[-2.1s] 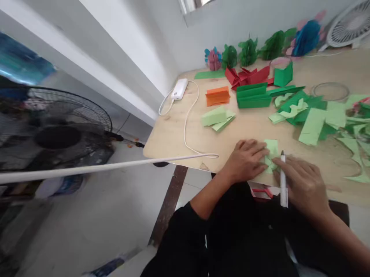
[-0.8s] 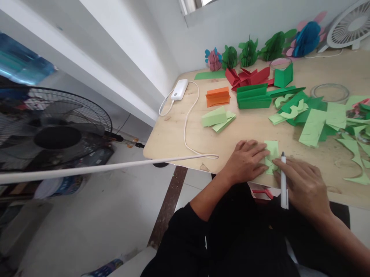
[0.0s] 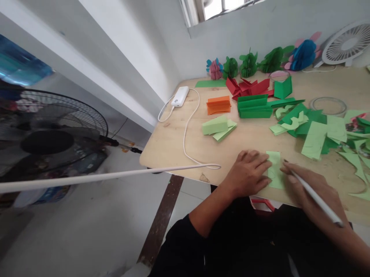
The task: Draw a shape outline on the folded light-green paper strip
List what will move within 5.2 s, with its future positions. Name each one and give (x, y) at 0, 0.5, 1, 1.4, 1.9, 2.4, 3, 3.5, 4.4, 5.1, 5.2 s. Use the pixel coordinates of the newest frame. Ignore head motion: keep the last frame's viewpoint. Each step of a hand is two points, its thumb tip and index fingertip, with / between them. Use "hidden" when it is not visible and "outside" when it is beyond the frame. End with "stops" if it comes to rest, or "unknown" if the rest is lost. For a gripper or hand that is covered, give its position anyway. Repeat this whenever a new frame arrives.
white pen: (313, 193) (308, 160) (304, 159) (301, 160) (302, 165) (307, 171) (303, 164) (303, 166) (313, 179) (315, 184) (315, 185)
right hand: (288, 180)/(282, 168) (277, 154)/(275, 153) (274, 154)/(274, 154) (272, 154)/(272, 154) (273, 158)/(273, 157) (279, 164)/(278, 162) (275, 157)/(274, 157) (277, 159)/(275, 158) (284, 169)/(283, 167) (285, 174)/(284, 172) (285, 174)/(284, 172)

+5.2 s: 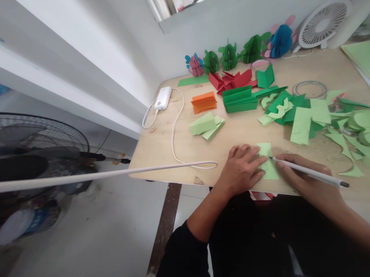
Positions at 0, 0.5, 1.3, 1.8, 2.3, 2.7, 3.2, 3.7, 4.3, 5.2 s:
white pen: (308, 171) (309, 171) (309, 163) (309, 165) (315, 169) (318, 174) (317, 173) (316, 173) (317, 178) (321, 186)
right hand: (278, 164)/(277, 161) (277, 165)/(275, 163) (275, 161)/(275, 161) (277, 161)/(275, 163) (280, 165)/(277, 166) (282, 167)/(280, 167) (282, 168)/(281, 166) (282, 168)/(281, 166) (284, 171)/(282, 168) (287, 177)/(284, 173)

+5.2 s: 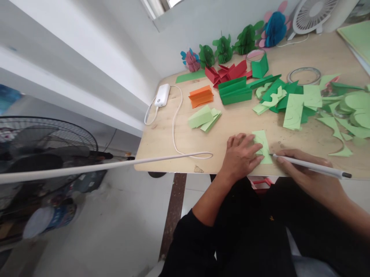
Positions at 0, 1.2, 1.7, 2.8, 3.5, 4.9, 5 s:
white pen: (310, 165) (305, 173) (294, 178) (302, 170) (301, 172) (307, 168) (308, 168)
right hand: (278, 160)/(277, 157) (279, 163)/(271, 153) (275, 165)/(267, 157) (273, 164)/(271, 163) (270, 165)/(268, 165) (277, 162)/(274, 162) (277, 162)/(275, 161)

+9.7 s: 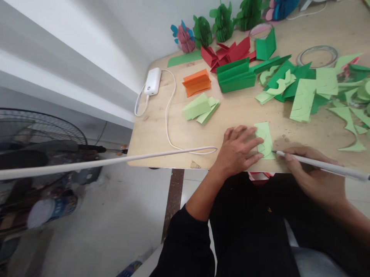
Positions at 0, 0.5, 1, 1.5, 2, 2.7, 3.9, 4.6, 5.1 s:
white pen: (321, 165) (322, 166) (324, 164) (302, 171) (297, 173) (296, 175) stops
left hand: (262, 155)/(261, 142) (262, 155)/(261, 143) (262, 155)/(261, 143) (262, 155)/(261, 142) (262, 155)/(259, 139) (261, 156)/(258, 140) (257, 161)/(260, 142) stops
right hand: (285, 154)/(285, 155) (285, 152)/(284, 153) (287, 153)/(286, 153) (280, 159)/(273, 149) (278, 160)/(271, 147) (278, 160)/(273, 145) stops

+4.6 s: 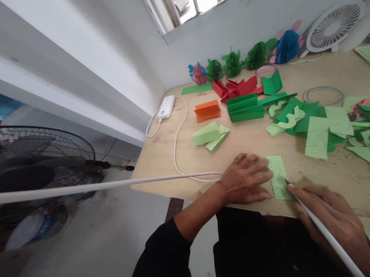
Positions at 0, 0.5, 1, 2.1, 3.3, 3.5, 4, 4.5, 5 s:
white pen: (322, 228) (324, 229) (323, 229) (323, 226) (325, 209) (320, 191) (314, 183) (312, 183) (313, 186)
left hand: (272, 200)/(269, 176) (272, 199)/(269, 176) (267, 203)/(272, 181) (264, 196)/(271, 180) stops
right hand: (297, 203)/(294, 187) (298, 203)/(292, 186) (296, 201)/(293, 185) (297, 202)/(291, 184) (301, 199)/(290, 182) (292, 182)/(283, 173) (281, 172)/(276, 168) stops

